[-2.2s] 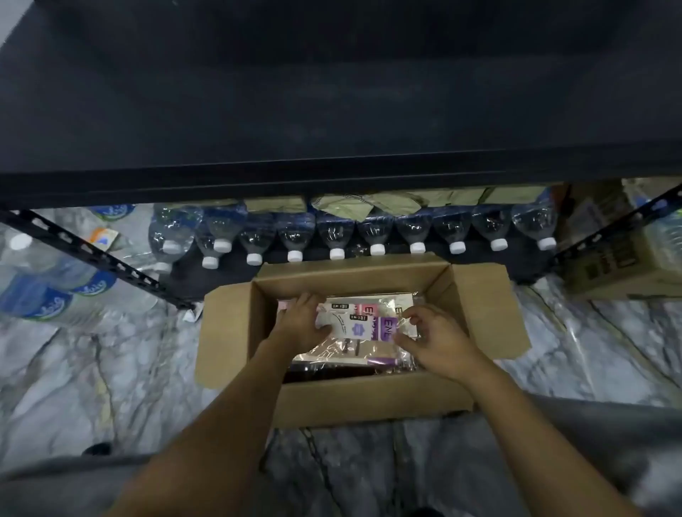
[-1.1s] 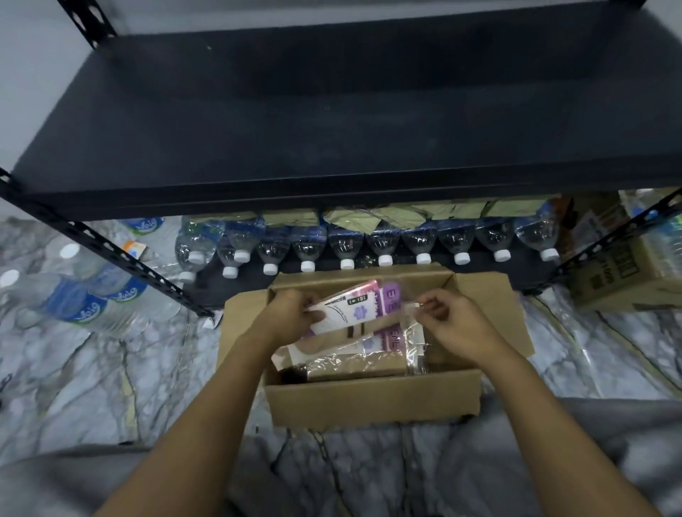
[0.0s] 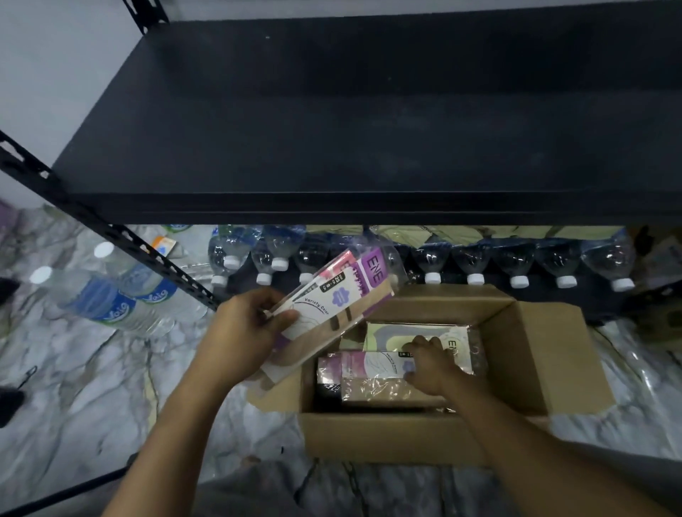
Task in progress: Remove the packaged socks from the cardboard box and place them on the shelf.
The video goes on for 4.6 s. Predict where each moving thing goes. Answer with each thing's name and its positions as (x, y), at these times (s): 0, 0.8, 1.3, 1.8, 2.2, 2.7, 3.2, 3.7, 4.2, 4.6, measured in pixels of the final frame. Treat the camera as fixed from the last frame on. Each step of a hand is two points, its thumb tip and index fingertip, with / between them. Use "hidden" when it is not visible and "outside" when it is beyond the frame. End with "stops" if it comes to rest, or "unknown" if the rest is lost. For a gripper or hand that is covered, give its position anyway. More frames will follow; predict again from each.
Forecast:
purple and pink beige sock packs: (325, 312) (333, 312) (338, 310) (331, 321) (169, 211) (172, 106) (193, 127) (179, 113) stops
pink-label tan and black sock packs: (378, 378) (377, 384) (430, 365) (549, 398) (501, 248) (360, 83) (373, 98) (383, 118) (407, 152) (277, 95)
left hand: (292, 311)/(290, 311) (301, 311)/(298, 311) (300, 308)/(299, 309) (272, 339)/(271, 331) (80, 227)/(91, 225) (107, 86)/(109, 98) (133, 121)/(120, 131) (279, 47)/outside (308, 122)/(303, 95) (188, 97)/(171, 61)
right hand: (404, 372)/(404, 347) (404, 378)/(406, 365) (456, 370)/(459, 361) (614, 424)/(628, 426) (561, 267)/(563, 265) (374, 64)/(382, 78) (377, 77)/(391, 79) (373, 95)/(380, 85) (435, 123)/(440, 72) outside

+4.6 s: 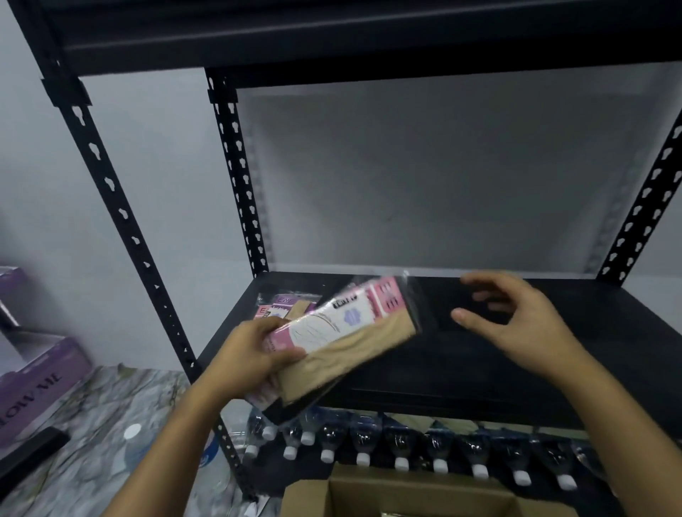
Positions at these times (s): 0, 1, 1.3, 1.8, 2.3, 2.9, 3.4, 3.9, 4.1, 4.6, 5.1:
pink-label tan and black sock packs: (336, 341) (350, 331) (340, 337) stops
left hand: (305, 352)/(298, 335) (339, 336)/(326, 330) (404, 469)/(404, 456) outside outside outside outside outside outside outside outside
right hand: (456, 315)/(459, 282) (456, 502)/(453, 494) outside outside outside outside outside outside outside outside outside

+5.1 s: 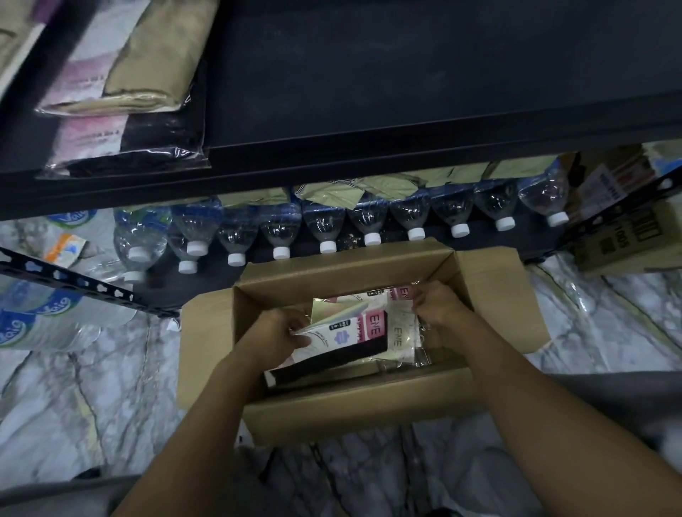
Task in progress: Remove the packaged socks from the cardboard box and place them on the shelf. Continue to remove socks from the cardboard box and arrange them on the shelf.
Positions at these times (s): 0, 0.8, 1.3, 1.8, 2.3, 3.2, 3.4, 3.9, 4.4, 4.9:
black and pale green sock packs: (330, 343) (290, 331) (267, 326) (244, 325) (230, 333) outside outside outside outside outside
green packs of peach liner socks: (389, 337) (358, 340) (343, 333) (332, 324) (340, 325) (76, 55) outside (180, 67) (123, 39) (115, 68)
left hand: (305, 342)/(307, 334) (252, 343)/(252, 335) (226, 344)/(224, 339) (203, 349)/(202, 344) (184, 367)/(184, 357) outside outside outside outside (272, 352)/(260, 343)
right hand: (419, 306)/(408, 300) (397, 344)/(405, 313) (379, 337)/(389, 316) (362, 331)/(374, 308) (365, 326)/(373, 314) unknown

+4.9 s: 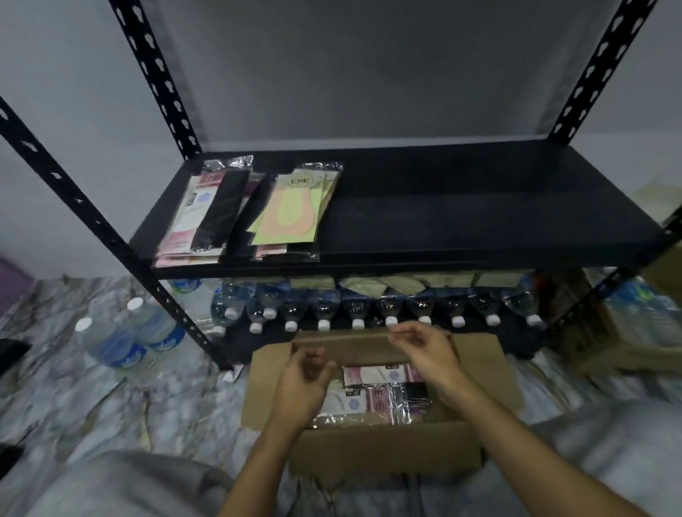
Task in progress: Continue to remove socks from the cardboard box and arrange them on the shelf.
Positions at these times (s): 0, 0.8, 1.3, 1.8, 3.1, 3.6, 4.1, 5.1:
pink-label beige sock packs: (352, 406) (359, 405) (360, 413) (361, 414) (317, 376) (328, 364) (330, 367) (323, 359)
pink-label black sock packs: (386, 378) (386, 372) (385, 377) (385, 377) (384, 382) (386, 388) (388, 382) (424, 341)
left hand: (332, 365)/(327, 356) (345, 396)/(340, 378) (351, 413)/(345, 386) (347, 409)/(347, 394) (306, 375)/(307, 368) (317, 360)/(317, 355) (321, 364)/(321, 358) (319, 369)/(311, 357)
right hand: (389, 340)/(386, 332) (412, 384)/(412, 373) (423, 395)/(422, 384) (421, 384)/(421, 377) (395, 385)/(398, 387) (398, 391)/(404, 397) (406, 375)/(417, 390) (445, 339)/(454, 334)

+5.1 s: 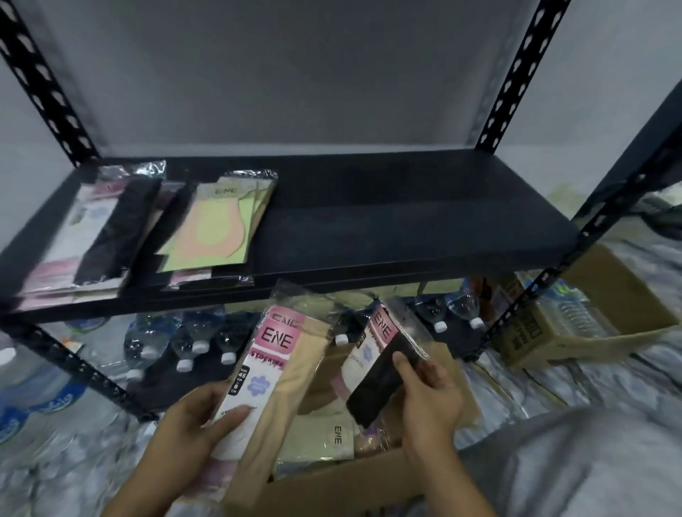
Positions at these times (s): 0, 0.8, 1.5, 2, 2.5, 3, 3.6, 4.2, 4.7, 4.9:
pink-label beige sock packs: (264, 400) (57, 249) (114, 240) (101, 221) (83, 226) stops
pink-label black sock packs: (378, 362) (245, 209) (227, 221) (213, 219) stops
green packs of white liner socks: (317, 440) (317, 440) (317, 440) (317, 440) (317, 440) (317, 440) (315, 431) (313, 440) (310, 430) (302, 407)
left hand: (258, 416)/(248, 402) outside (64, 216)/(47, 234) (81, 213)/(63, 195) (246, 340)/(226, 313) (285, 404)/(264, 385) (314, 424)/(304, 405) (319, 439)/(313, 412) (308, 423)/(308, 417) (298, 400)/(298, 395)
right hand: (400, 359)/(408, 352) (268, 128)/(273, 130) (231, 172)/(239, 176) (260, 182)/(278, 175) (327, 310)/(336, 285) (360, 385)/(364, 361) (357, 400)/(361, 384) (373, 419)/(374, 409) (374, 395)/(371, 389) (378, 385)/(375, 381)

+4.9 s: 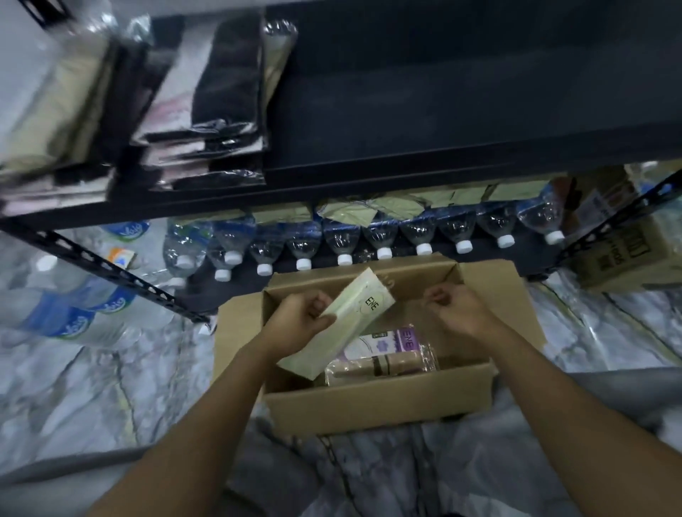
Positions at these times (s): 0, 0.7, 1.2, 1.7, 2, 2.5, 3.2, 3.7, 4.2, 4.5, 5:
green packs of white liner socks: (338, 324) (261, 322) (276, 311) (285, 303) (276, 313) (241, 338) outside outside (49, 111) (80, 118) (59, 107)
purple-label beige sock packs: (378, 355) (378, 355) (369, 353) (369, 358) (370, 349) (387, 344) (223, 51) outside (183, 11) (195, 25) (184, 19)
left hand: (334, 317)/(333, 311) (240, 317)/(233, 308) (255, 300)/(249, 294) (265, 293)/(261, 287) (254, 301)/(252, 294) (209, 337)/(202, 326) outside outside outside outside/(7, 92) outside
right hand: (423, 305)/(421, 301) (380, 336)/(383, 316) (378, 344)/(379, 321) (380, 352)/(382, 333) (384, 348)/(386, 339) (413, 330)/(405, 323) outside outside (218, 25)/(235, 39) (220, 35)/(245, 67) (233, 16)/(274, 27)

